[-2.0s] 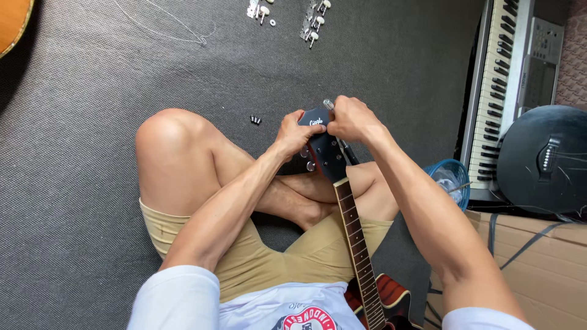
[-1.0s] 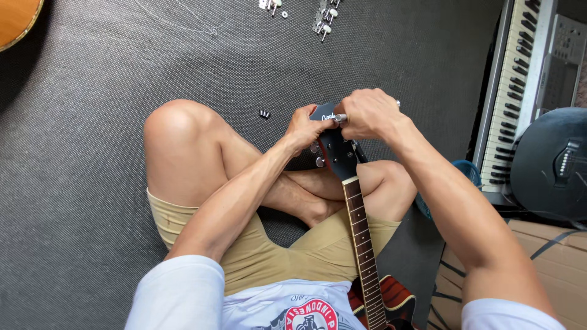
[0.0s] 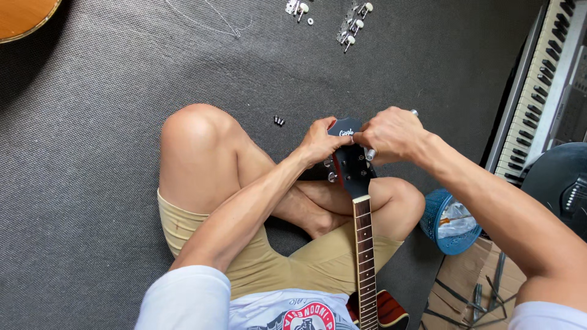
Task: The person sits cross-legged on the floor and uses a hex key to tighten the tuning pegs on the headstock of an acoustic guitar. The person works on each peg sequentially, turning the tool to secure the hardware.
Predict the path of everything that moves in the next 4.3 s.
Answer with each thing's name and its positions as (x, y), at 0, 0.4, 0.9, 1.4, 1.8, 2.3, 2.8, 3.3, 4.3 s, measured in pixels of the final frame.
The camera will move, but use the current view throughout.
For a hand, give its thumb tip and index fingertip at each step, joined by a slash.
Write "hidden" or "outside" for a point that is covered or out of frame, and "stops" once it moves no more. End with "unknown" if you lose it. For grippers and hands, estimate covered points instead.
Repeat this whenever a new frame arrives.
silver Y-shaped socket wrench: (373, 149) (371, 127) (379, 129) (385, 130) (374, 132) (374, 131) stops
right hand: (370, 143)/(378, 147) (375, 133)/(384, 137) (375, 134)/(379, 148) (382, 129)/(380, 146) (373, 137)/(377, 147) (371, 136)/(384, 142) (372, 138)/(383, 139) (369, 135)/(381, 138) (370, 134)/(379, 135)

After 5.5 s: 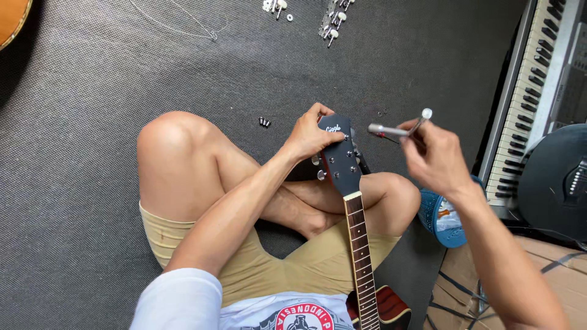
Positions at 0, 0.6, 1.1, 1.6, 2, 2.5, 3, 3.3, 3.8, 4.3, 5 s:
silver Y-shaped socket wrench: (405, 132) (373, 132) (366, 131) (364, 132) (362, 132) (356, 135) (358, 137) (359, 137) (371, 130) stops
left hand: (343, 137)/(332, 116) (342, 129)/(334, 124) (340, 129)/(333, 125) (339, 131)/(333, 126) (339, 137)/(332, 124) (339, 137)/(333, 123) (348, 140)/(353, 121) (350, 143)/(352, 129) stops
right hand: (405, 142)/(400, 130) (374, 137)/(374, 133) (367, 136)/(366, 134) (364, 137)/(365, 139) (366, 136)/(365, 144) (365, 133)/(360, 129) (376, 127)/(363, 124) (374, 130)/(364, 124) (359, 133)/(363, 128) stops

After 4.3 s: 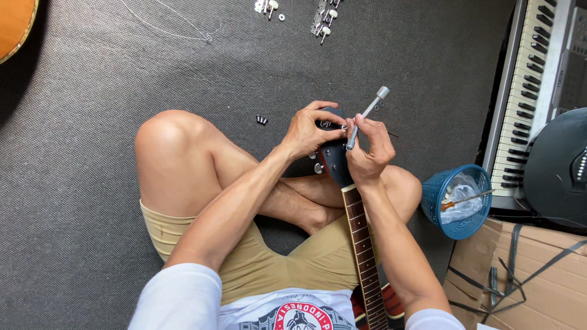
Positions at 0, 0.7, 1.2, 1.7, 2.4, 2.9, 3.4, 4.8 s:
red-brown acoustic guitar with black headstock: (360, 238) (364, 238) (365, 240) (365, 237) (359, 239) (357, 238) (357, 238) (349, 233)
silver Y-shaped socket wrench: (363, 116) (363, 118) (374, 119) (369, 121) (352, 119) (346, 120) (362, 112) (364, 104)
left hand: (344, 134)/(344, 122) (342, 134)/(344, 119) (345, 137)/(347, 123) (334, 129)/(328, 97) (336, 123)/(331, 114) (338, 128)/(330, 113) (340, 126)/(332, 115) (337, 123)/(329, 113)
right hand: (349, 119)/(354, 116) (350, 121)/(356, 119) (362, 122)/(369, 119) (368, 111)/(368, 115) (353, 122)/(362, 129) (350, 122)/(358, 132) (362, 117)/(369, 125) (339, 123)/(342, 125)

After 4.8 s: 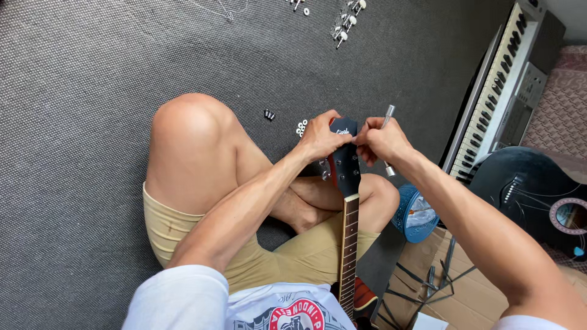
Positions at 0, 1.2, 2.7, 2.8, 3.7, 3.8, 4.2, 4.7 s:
red-brown acoustic guitar with black headstock: (349, 244) (357, 246) (369, 250) (366, 249) (354, 251) (361, 253) (374, 259) (374, 258)
silver Y-shaped socket wrench: (384, 126) (367, 145) (406, 177) (408, 178) (403, 174) (400, 174) (396, 144) (371, 133)
left hand: (353, 138)/(343, 125) (342, 139)/(344, 124) (357, 148)/(357, 142) (360, 143)/(360, 131) (352, 145)/(345, 132) (361, 139)/(351, 131) (371, 137)/(371, 127) (368, 145)/(370, 139)
right hand: (356, 139)/(359, 142) (367, 146)/(364, 146) (399, 176)/(402, 165) (402, 177)/(403, 169) (401, 172)/(403, 168) (396, 172)/(397, 170) (399, 149)/(398, 152) (377, 140)/(377, 142)

